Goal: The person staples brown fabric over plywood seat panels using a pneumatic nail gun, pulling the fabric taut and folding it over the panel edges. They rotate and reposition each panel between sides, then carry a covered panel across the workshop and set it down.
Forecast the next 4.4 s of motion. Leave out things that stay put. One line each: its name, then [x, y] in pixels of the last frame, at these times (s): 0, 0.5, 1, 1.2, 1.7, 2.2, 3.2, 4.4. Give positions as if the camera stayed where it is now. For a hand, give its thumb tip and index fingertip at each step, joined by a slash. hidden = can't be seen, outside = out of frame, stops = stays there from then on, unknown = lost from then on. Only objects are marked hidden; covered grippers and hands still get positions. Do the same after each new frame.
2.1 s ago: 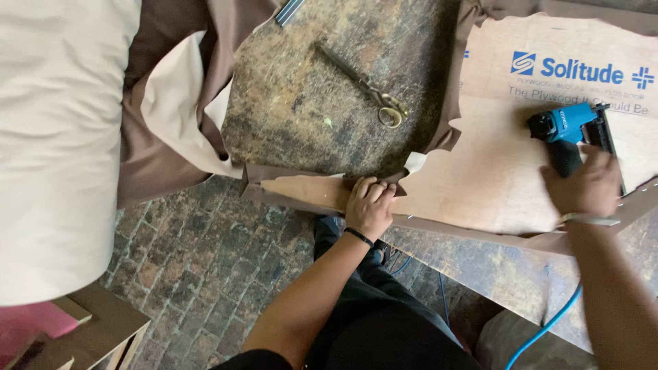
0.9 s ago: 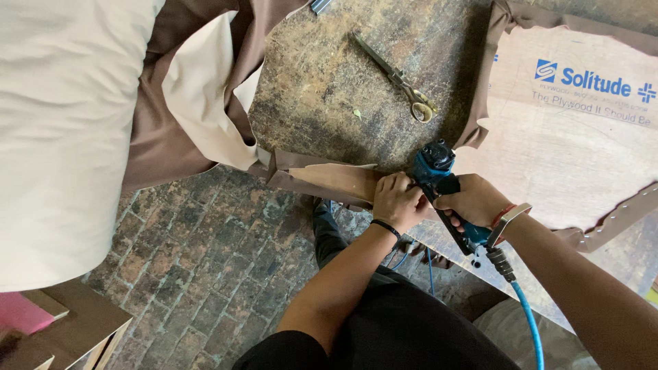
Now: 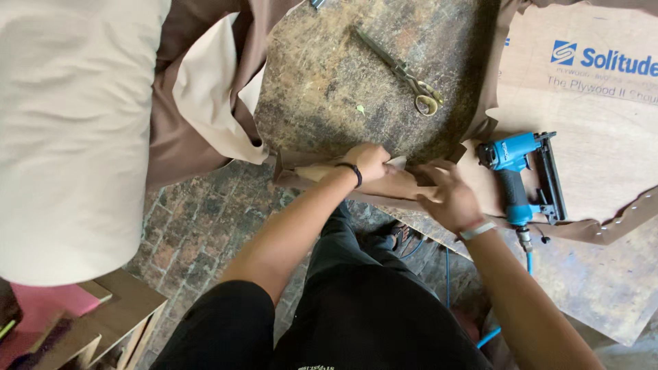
blue pneumatic staple gun: [519, 173] [519, 173] [527, 180] [519, 177] [416, 225] [411, 223] [514, 229] [528, 253]
plywood seat panel with brown fabric: [565, 128] [560, 133] [583, 135] [581, 137] [556, 157] [552, 158] [549, 194] [594, 204]
left hand: [396, 169]/[385, 167] [394, 184]/[389, 184] [400, 223]/[393, 186] [388, 212]/[393, 186] [397, 230]/[393, 215] [370, 214]/[373, 201] [353, 214]/[358, 233] [394, 265]/[409, 246]
right hand: [419, 198]/[427, 167] [406, 190]/[414, 162] [495, 198]/[545, 170] [492, 194]/[536, 165] [410, 230]/[415, 238] [404, 226]/[408, 239] [378, 235]/[377, 227] [504, 261]/[551, 252]

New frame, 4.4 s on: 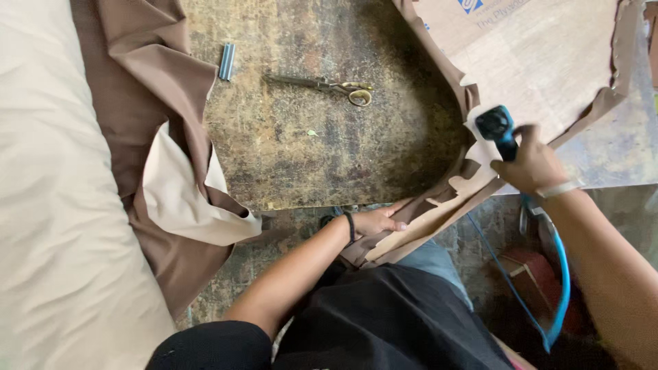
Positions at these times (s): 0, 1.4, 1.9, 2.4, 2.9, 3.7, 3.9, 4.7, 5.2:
blue pneumatic staple gun: [504, 142] [398, 253] [469, 199] [495, 117] [494, 77] [444, 109] [445, 117] [411, 160] [452, 142]
plywood seat panel with brown fabric: [524, 72] [522, 114] [496, 65] [487, 36] [480, 28] [478, 24] [478, 28] [478, 34] [479, 42]
left hand: [409, 228]/[413, 206] [371, 263]/[391, 219] [304, 220]/[312, 199] [362, 150]/[359, 143] [403, 126]/[400, 126] [396, 152]/[399, 145] [369, 154]/[367, 150] [365, 176]/[356, 162] [354, 165]/[351, 158]
right hand: [492, 163]/[522, 131] [405, 269]/[420, 262] [458, 218]/[472, 192] [492, 147]/[497, 105] [485, 117]/[478, 78] [444, 130]/[455, 135] [446, 135]/[461, 140] [414, 175]/[427, 175] [441, 163]/[460, 156]

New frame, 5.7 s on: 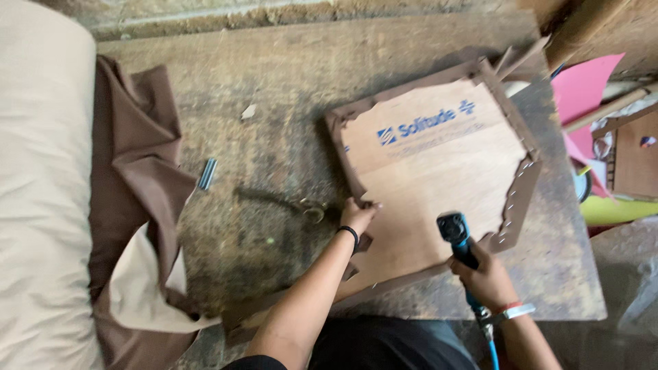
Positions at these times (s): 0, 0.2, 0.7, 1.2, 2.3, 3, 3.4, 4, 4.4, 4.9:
blue pneumatic staple gun: [460, 245] [485, 236] [479, 196] [504, 201] [504, 201] [488, 130] [547, 78] [507, 105] [411, 154] [415, 158]
plywood seat panel with brown fabric: [427, 180] [424, 181] [298, 164] [309, 155] [326, 167] [334, 166] [335, 165] [341, 168] [298, 168] [311, 168]
left hand: [381, 204]/[365, 200] [377, 196]/[367, 199] [273, 109]/[247, 95] [316, 79]/[273, 88] [416, 48]/outside [419, 55]/outside [420, 61]/outside [427, 35]/[433, 8] [341, 56]/[333, 83] [379, 63]/[395, 11]
right hand: [451, 262]/[455, 253] [471, 254]/[474, 247] [461, 216]/[475, 192] [415, 168]/[413, 155] [398, 133]/[394, 145] [477, 167]/[475, 134] [498, 107]/[496, 82] [461, 140]/[457, 122] [390, 181]/[395, 179] [405, 186]/[409, 184]

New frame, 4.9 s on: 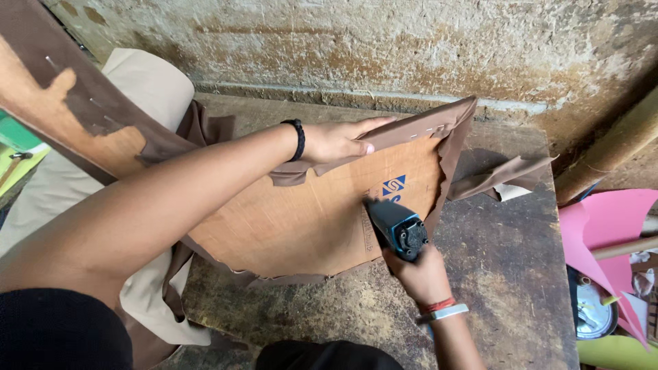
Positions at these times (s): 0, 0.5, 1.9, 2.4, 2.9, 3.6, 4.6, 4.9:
blue pneumatic staple gun: [396, 230] [425, 285] [422, 283] [423, 279] [445, 209] [385, 224] [319, 250] [340, 245]
plywood seat panel with brown fabric: [308, 216] [317, 209] [317, 219] [326, 218] [336, 220] [319, 225] [326, 221] [325, 219]
left hand: [376, 151]/[396, 120] [377, 147]/[398, 117] [387, 163]/[420, 121] [392, 167]/[425, 122] [387, 171]/[427, 124] [413, 135]/[410, 145] [424, 131]/[415, 136] [416, 125]/[408, 137]
right hand: [389, 255]/[396, 255] [413, 290]/[416, 276] [374, 194]/[366, 205] [420, 291]/[438, 280] [422, 217]/[431, 199] [372, 232]/[382, 227] [327, 259]/[340, 249] [342, 258]/[359, 256]

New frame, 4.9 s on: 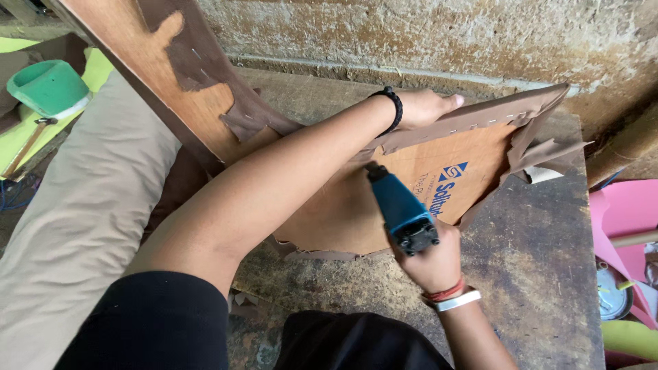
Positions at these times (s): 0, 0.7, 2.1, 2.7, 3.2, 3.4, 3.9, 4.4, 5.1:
blue pneumatic staple gun: [403, 214] [473, 288] hidden [462, 305] [486, 256] [564, 160] [555, 146] [496, 201] [490, 262]
plywood seat panel with brown fabric: [360, 195] [379, 158] [406, 202] [400, 207] [407, 193] [407, 194] [408, 198] [421, 195] [418, 177]
left hand: [466, 100]/[449, 115] [376, 111]/[358, 85] [522, 80]/[534, 63] [496, 118]/[554, 37] [481, 115]/[534, 39] [472, 107]/[515, 45] [460, 120]/[517, 44] [470, 135]/[487, 70] [374, 120]/[405, 152]
right hand: [389, 230]/[406, 230] [450, 279]/[462, 271] [545, 107]/[525, 97] [455, 225]/[462, 228] [464, 254]/[476, 246] [520, 164]/[531, 151] [510, 153]/[520, 140] [476, 204]/[478, 200] [446, 119]/[425, 152]

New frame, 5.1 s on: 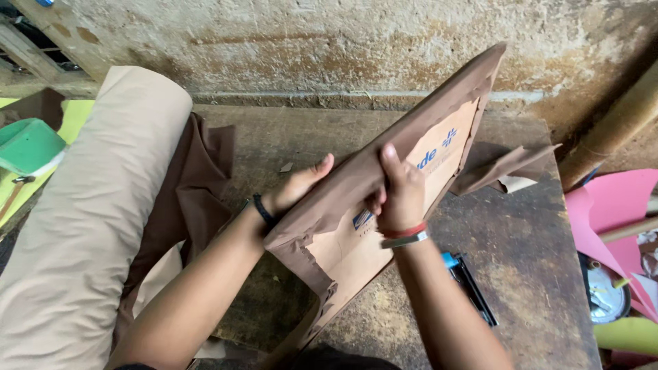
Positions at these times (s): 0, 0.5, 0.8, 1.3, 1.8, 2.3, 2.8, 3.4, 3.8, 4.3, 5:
blue pneumatic staple gun: [463, 285] [463, 285] [463, 285] [448, 280] [465, 186] [440, 194] [408, 229] [390, 258] [408, 250] [465, 306] [461, 318]
plywood seat panel with brown fabric: [380, 206] [374, 200] [378, 203] [379, 216] [375, 212] [373, 214] [376, 214] [368, 215] [372, 210] [359, 208] [311, 206]
left hand: [330, 155]/[368, 181] [389, 156]/[409, 127] [373, 158]/[386, 109] [372, 169]/[396, 102] [378, 168]/[399, 102] [365, 169]/[391, 106] [336, 205]/[352, 140] [304, 252]/[318, 173] [320, 247]/[314, 237] [313, 233]/[304, 216] [350, 53]/[354, 38]
right hand: [398, 149]/[383, 182] [389, 170]/[378, 194] [373, 170]/[361, 189] [432, 299]/[454, 284] [441, 207]/[445, 188] [419, 213]/[420, 194] [391, 252]/[391, 226] [370, 279]/[379, 247] [399, 270]/[409, 265] [452, 314]/[466, 290] [462, 175]/[458, 165]

